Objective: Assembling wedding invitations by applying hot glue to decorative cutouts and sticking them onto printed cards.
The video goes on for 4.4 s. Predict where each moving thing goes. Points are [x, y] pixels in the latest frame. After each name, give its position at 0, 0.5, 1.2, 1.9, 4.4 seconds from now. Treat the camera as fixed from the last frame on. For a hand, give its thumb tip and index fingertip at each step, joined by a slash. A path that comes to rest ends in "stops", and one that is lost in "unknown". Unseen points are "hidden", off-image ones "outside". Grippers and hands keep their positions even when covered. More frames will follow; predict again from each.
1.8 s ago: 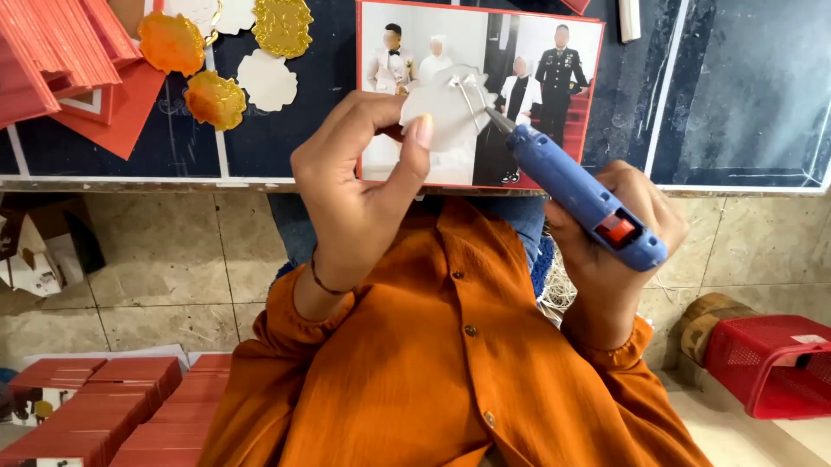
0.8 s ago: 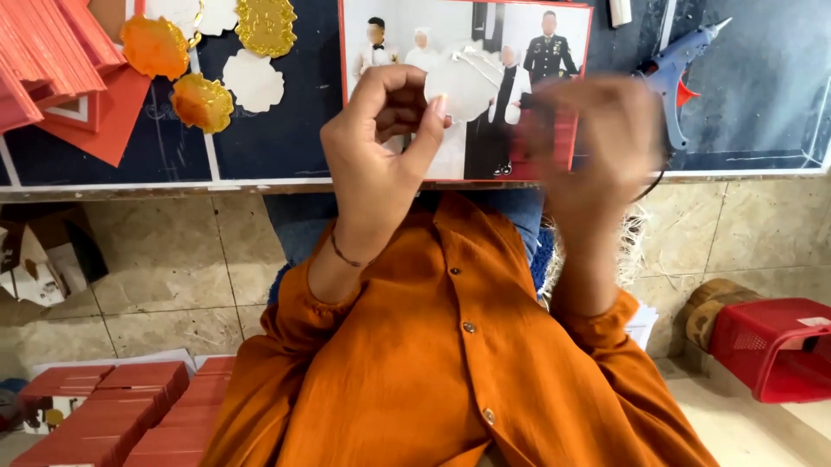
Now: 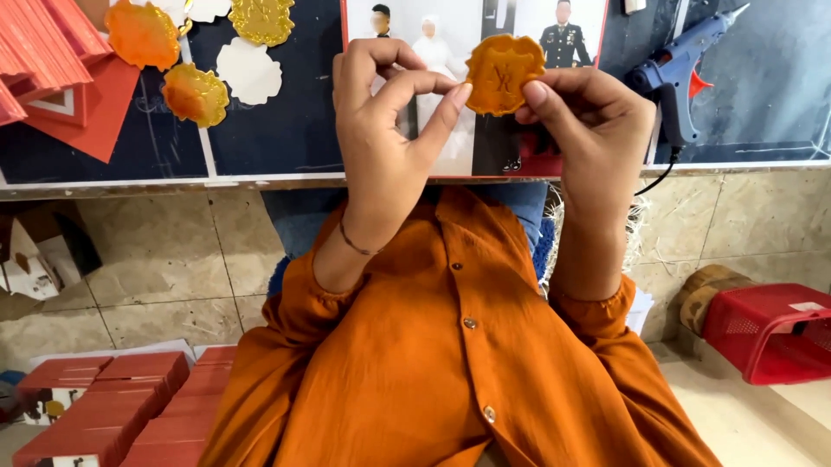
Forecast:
gold seal cutout with white back: [505, 74] [484, 84] [479, 87] [478, 88] [506, 111]
red-bordered wedding photo card: [465, 65] [465, 65] [465, 65] [465, 65] [494, 102]
left hand: [465, 83]/[454, 81] [447, 93]/[431, 112] [447, 94]/[428, 115] [446, 94]/[427, 115] outside/[157, 14]
right hand: [527, 84]/[531, 86] [504, 78]/[514, 92] [495, 83]/[513, 97] [494, 84]/[515, 104] [596, 100]/[603, 94]

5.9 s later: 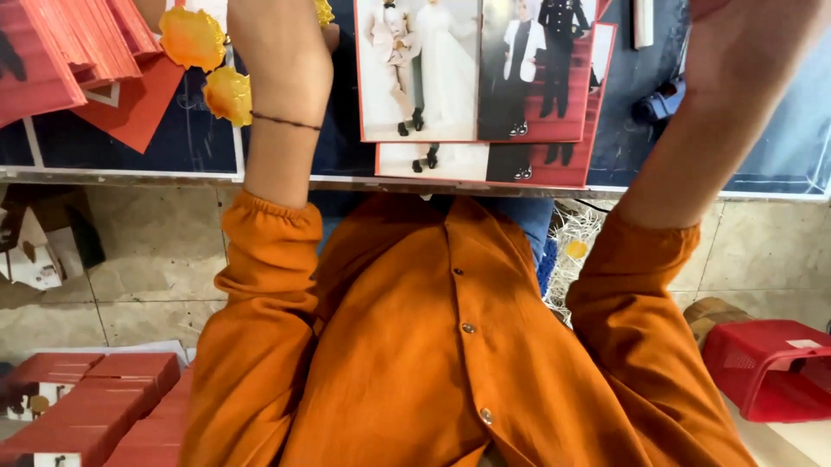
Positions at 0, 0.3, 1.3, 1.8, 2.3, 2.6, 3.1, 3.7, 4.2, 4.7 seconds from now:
blue hot glue gun: [662, 104] [662, 104] [662, 104] [680, 99] [747, 114] [765, 133] [585, 180] [586, 180] [581, 202] [607, 188]
gold seal cutout with white back: [323, 12] [323, 12] hidden hidden hidden [366, 80] [485, 120] [479, 119] [462, 101] [469, 111]

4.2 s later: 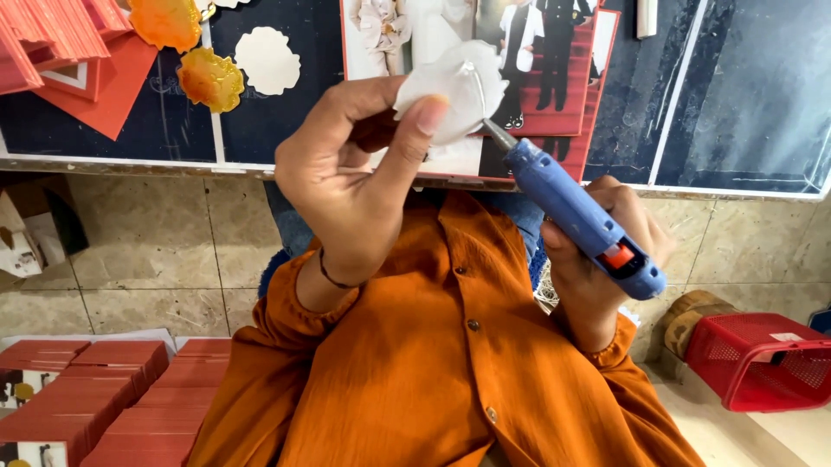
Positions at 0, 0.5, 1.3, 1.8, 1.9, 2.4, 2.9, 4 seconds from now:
blue hot glue gun: [578, 214] [605, 200] [593, 207] [638, 165] [663, 153] [635, 179] [575, 208] [560, 192]
gold seal cutout with white back: [452, 91] [460, 103] [456, 96] [442, 80] [433, 77] [433, 87] [427, 85] [423, 92]
left hand: [431, 108]/[410, 95] [440, 116]/[424, 99] [431, 107]/[414, 89] [411, 94]/[394, 74] [405, 98]/[399, 73] [408, 101]/[399, 75] [407, 100]/[396, 82] [401, 101]/[386, 86]
right hand: [544, 229]/[579, 223] [569, 221]/[601, 214] [558, 217]/[593, 218] [619, 168]/[631, 169] [640, 149]/[653, 155] [606, 199]/[595, 150] [542, 220]/[570, 200] [522, 198]/[572, 216]

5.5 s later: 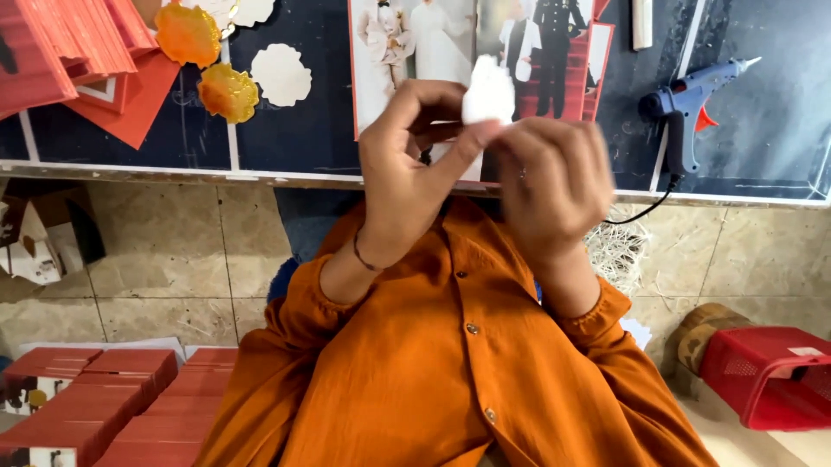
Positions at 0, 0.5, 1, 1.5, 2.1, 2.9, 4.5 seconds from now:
gold seal cutout with white back: [490, 93] [552, 68] [500, 95] [483, 101] stops
red-bordered wedding photo card: [475, 45] [475, 83] stops
left hand: [491, 126]/[470, 109] [500, 165]/[494, 138] [463, 105]/[450, 107] [452, 96]/[437, 111] stops
right hand: [504, 120]/[507, 128] [576, 85]/[582, 78] [524, 107]/[529, 111] [504, 106]/[513, 118] [499, 104]/[516, 121] [494, 103]/[515, 123] [537, 102]/[522, 82]

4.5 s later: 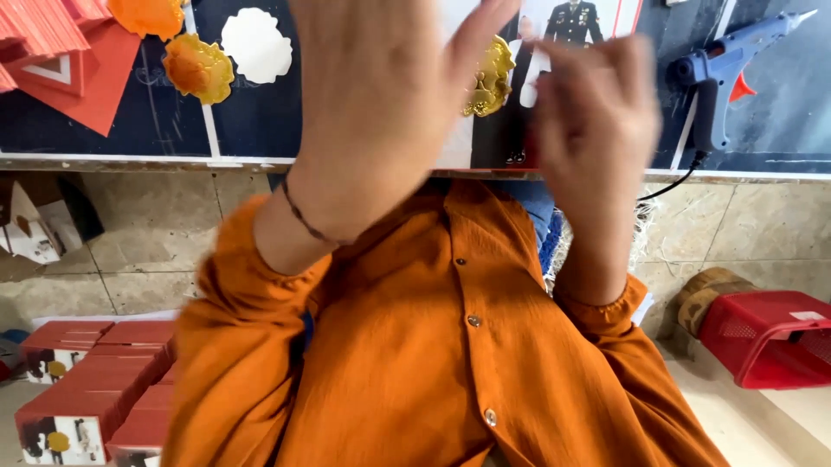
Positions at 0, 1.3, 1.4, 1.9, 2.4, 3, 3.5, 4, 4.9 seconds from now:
blue hot glue gun: [722, 61] [722, 61] [722, 61] [722, 61] [722, 61] [722, 61] [722, 61] [722, 61] [748, 133]
gold seal cutout with white back: [488, 75] [530, 70] [548, 71] outside outside outside hidden hidden hidden
red-bordered wedding photo card: [500, 65] [522, 61] [539, 65] outside outside outside outside hidden hidden
right hand: [554, 75]/[537, 50] [619, 80]/[638, 75] [654, 75]/[649, 80] outside outside [611, 170]/[601, 182] unknown

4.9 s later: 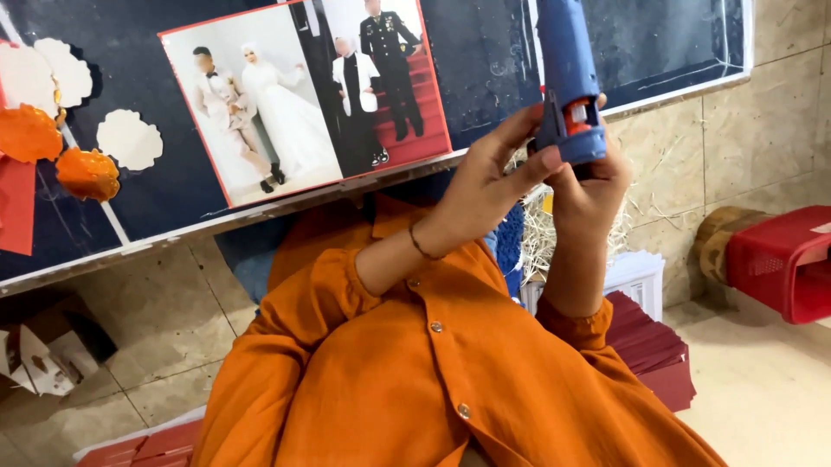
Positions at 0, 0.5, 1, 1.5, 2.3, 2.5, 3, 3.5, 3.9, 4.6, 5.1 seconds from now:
blue hot glue gun: [569, 71] [497, 96] [497, 125] [509, 139] [498, 139] [496, 137] [502, 139] [522, 82] [598, 55] [604, 66] [595, 80]
translucent glue stick: hidden [613, 189] [600, 182] [639, 210] [621, 208] [614, 207] [600, 187] [666, 163] [689, 85] hidden hidden
gold seal cutout with white back: [87, 174] [87, 174] [87, 174] [87, 174] [87, 174] [87, 174] [87, 174] [87, 174] [87, 174] [94, 176] [110, 181]
left hand: [562, 157]/[569, 105] [530, 160]/[516, 136] [528, 174]/[509, 147] [528, 184]/[506, 160] [521, 184]/[503, 154] [518, 183]/[500, 151] [522, 184]/[501, 159] [545, 153]/[515, 130] [565, 178]/[548, 107] [120, 182]/[48, 187] [56, 196]/[68, 181]
right hand: [544, 153]/[548, 161] [619, 190]/[633, 171] [596, 173]/[615, 173] [592, 180]/[622, 183] [588, 180]/[609, 189] [596, 179]/[609, 189] [600, 173]/[608, 185] [545, 186]/[568, 144] [601, 105]/[601, 80] [619, 32]/[611, 25] [609, 65]/[598, 34]

